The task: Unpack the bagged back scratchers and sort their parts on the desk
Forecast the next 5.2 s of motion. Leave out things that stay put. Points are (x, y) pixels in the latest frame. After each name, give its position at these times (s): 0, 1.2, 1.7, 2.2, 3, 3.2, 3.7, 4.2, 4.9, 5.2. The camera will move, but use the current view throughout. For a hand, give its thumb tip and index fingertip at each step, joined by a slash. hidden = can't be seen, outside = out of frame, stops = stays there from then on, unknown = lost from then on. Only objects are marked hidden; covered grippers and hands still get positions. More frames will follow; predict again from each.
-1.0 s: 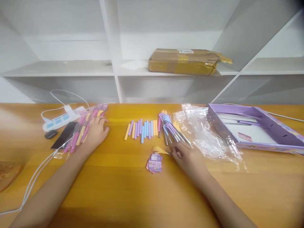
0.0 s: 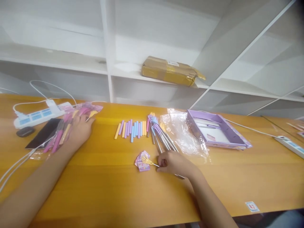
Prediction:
metal rod with yellow claw: (159, 167) (165, 134) hidden hidden hidden hidden hidden hidden hidden hidden
yellow-claw back scratcher: (89, 117) hidden (142, 151) (134, 178) (121, 175) (120, 176) (119, 179) (121, 178) stops
yellow handle grip: hidden hidden hidden (126, 200) (104, 189) (103, 189) (102, 193) (104, 192) (104, 191) (105, 190)
clear plastic sleeve: (90, 117) hidden (143, 150) (132, 183) (117, 179) (116, 180) (115, 182) (117, 181) stops
small purple label card: hidden hidden (156, 141) (146, 155) (143, 153) (142, 153) (143, 157) (143, 155) stops
right hand: (160, 169)/(163, 169) (165, 127)/(166, 129) (150, 150)/(153, 138) (148, 153)/(149, 153) (143, 157)/(144, 150) (145, 154)/(144, 147) (143, 157)/(139, 155) (146, 154)/(143, 150) (148, 153)/(145, 149) (153, 151)/(150, 149)

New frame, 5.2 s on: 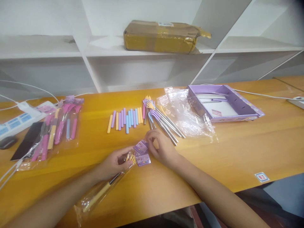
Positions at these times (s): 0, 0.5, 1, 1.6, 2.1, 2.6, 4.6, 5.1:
yellow-claw back scratcher: (114, 179) (114, 179) (109, 182) (110, 178) (108, 178) (110, 178) (127, 162) (145, 167)
yellow handle grip: (96, 198) (96, 198) (92, 200) (93, 197) (92, 198) (93, 196) (113, 176) (132, 170)
clear plastic sleeve: (109, 184) (109, 185) (106, 185) (105, 184) (104, 183) (106, 184) (191, 112) hidden
small purple label card: (141, 147) (140, 150) (144, 151) (147, 153) (146, 160) hidden hidden hidden
left hand: (134, 161)/(140, 146) (135, 164)/(141, 149) (131, 164)/(134, 148) (129, 160)/(132, 145) (129, 157)/(132, 146) (132, 164)/(125, 157) (130, 159)/(133, 168) (139, 173)/(139, 172)
right hand: (150, 141)/(145, 140) (146, 147)/(145, 149) (144, 147)/(145, 151) (149, 169)/(152, 158) (148, 167)/(158, 162) (143, 157)/(144, 148) (194, 108)/(197, 113) (141, 171)/(150, 172)

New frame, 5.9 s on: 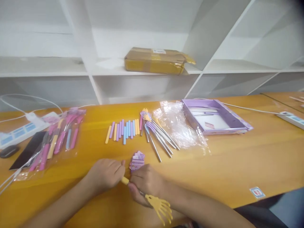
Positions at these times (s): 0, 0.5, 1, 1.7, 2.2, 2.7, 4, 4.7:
yellow-claw back scratcher: (144, 196) (140, 210) (191, 205) (162, 125) (154, 130) (156, 135) hidden hidden
yellow handle grip: (124, 180) (119, 195) (85, 163) (107, 133) (108, 135) (108, 137) stops
pink-claw back scratcher: hidden hidden hidden hidden hidden (61, 131) (128, 161) (138, 171)
clear plastic sleeve: hidden hidden hidden hidden hidden (62, 130) (107, 178) (136, 171)
small purple label card: hidden hidden hidden hidden hidden hidden (143, 149) (143, 156)
left hand: (122, 164)/(117, 174) (121, 177)/(117, 188) (89, 158)/(89, 164) (109, 141)/(109, 134) (110, 142)/(109, 137) (72, 127)/(75, 126) (124, 167)/(124, 157) (133, 175)/(135, 168)
right hand: (129, 186)/(135, 193) (132, 209)/(139, 213) (183, 192)/(182, 210) (159, 125)/(159, 126) (153, 125)/(153, 125) (153, 139)/(154, 144) (143, 154)/(146, 152) (146, 154)/(144, 153)

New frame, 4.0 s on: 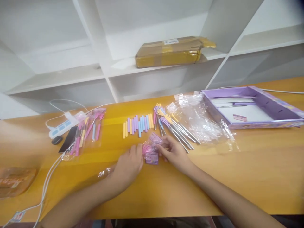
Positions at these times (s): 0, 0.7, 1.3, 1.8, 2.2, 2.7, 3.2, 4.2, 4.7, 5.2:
pink-claw back scratcher: (143, 151) (152, 160) (147, 155) (133, 144) (139, 161) (163, 159) (173, 155) (158, 172) stops
pink handle grip: hidden hidden hidden hidden (111, 189) (153, 172) (157, 169) (144, 179) (147, 176) (147, 176)
clear plastic sleeve: (124, 163) (149, 159) (146, 156) (134, 145) (140, 160) (163, 160) (174, 155) (174, 155) (203, 124) (201, 109)
small purple label card: (155, 140) (156, 146) (159, 144) (155, 148) hidden hidden hidden hidden hidden hidden
left hand: (139, 156)/(139, 147) (147, 162)/(149, 157) (146, 160)/(146, 153) (136, 147)/(135, 146) (148, 160)/(144, 164) (148, 180)/(156, 189) (149, 187)/(153, 192) (146, 204)/(151, 194) (151, 187)/(150, 190) (150, 185)/(149, 190)
right hand: (156, 144)/(159, 143) (159, 144)/(157, 144) (166, 141)/(164, 143) (157, 146)/(160, 148) (152, 157)/(150, 155) (177, 128)/(180, 143) (188, 128)/(182, 139) (195, 139)/(197, 141) (214, 112)/(207, 118) (200, 105)/(205, 101)

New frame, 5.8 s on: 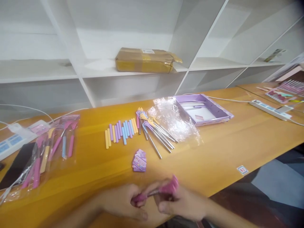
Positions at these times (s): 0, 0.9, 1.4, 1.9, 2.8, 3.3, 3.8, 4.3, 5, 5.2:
pink-claw back scratcher: (154, 192) outside hidden hidden (162, 133) (167, 134) stops
pink handle grip: (139, 199) (144, 206) (80, 141) (104, 138) stops
bagged pink back scratcher: (58, 141) (58, 141) (58, 141) (58, 141) (58, 141) (58, 141) (58, 141) (101, 154) (126, 196) (124, 199)
small purple label card: hidden hidden hidden hidden hidden hidden hidden (116, 121) (143, 154) (141, 158)
left hand: (146, 225)/(136, 209) (152, 199)/(141, 200) (88, 143)/(86, 142) (101, 144)/(97, 139) (104, 145)/(102, 141) (94, 141)/(94, 137) (80, 140)/(71, 135) (102, 155)/(98, 159) (138, 171)/(140, 162) (140, 176)/(143, 170)
right hand: (159, 216)/(155, 208) outside unknown

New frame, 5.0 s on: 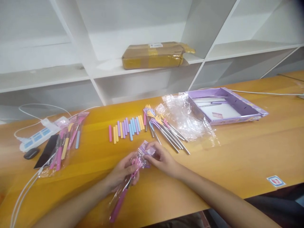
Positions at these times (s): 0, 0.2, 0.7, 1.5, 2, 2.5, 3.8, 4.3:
bagged pink back scratcher: (126, 186) (125, 188) (125, 190) (124, 191) (124, 189) (124, 189) (121, 190) (116, 191)
small purple label card: (146, 150) (144, 153) (144, 154) (145, 156) (147, 157) (149, 158) (150, 163) (158, 153)
left hand: (139, 165)/(144, 157) (141, 170)/(146, 165) (143, 177)/(149, 168) (142, 180)/(150, 165) (142, 178)/(147, 162) (142, 180)/(149, 163) (142, 186)/(151, 168) (139, 188)/(151, 179)
right hand: (146, 155)/(148, 150) (146, 157)/(146, 153) (149, 159)/(146, 154) (150, 157)/(147, 150) (152, 150)/(150, 145) (153, 153)/(153, 155) (154, 155)/(154, 160) (159, 148)/(157, 152)

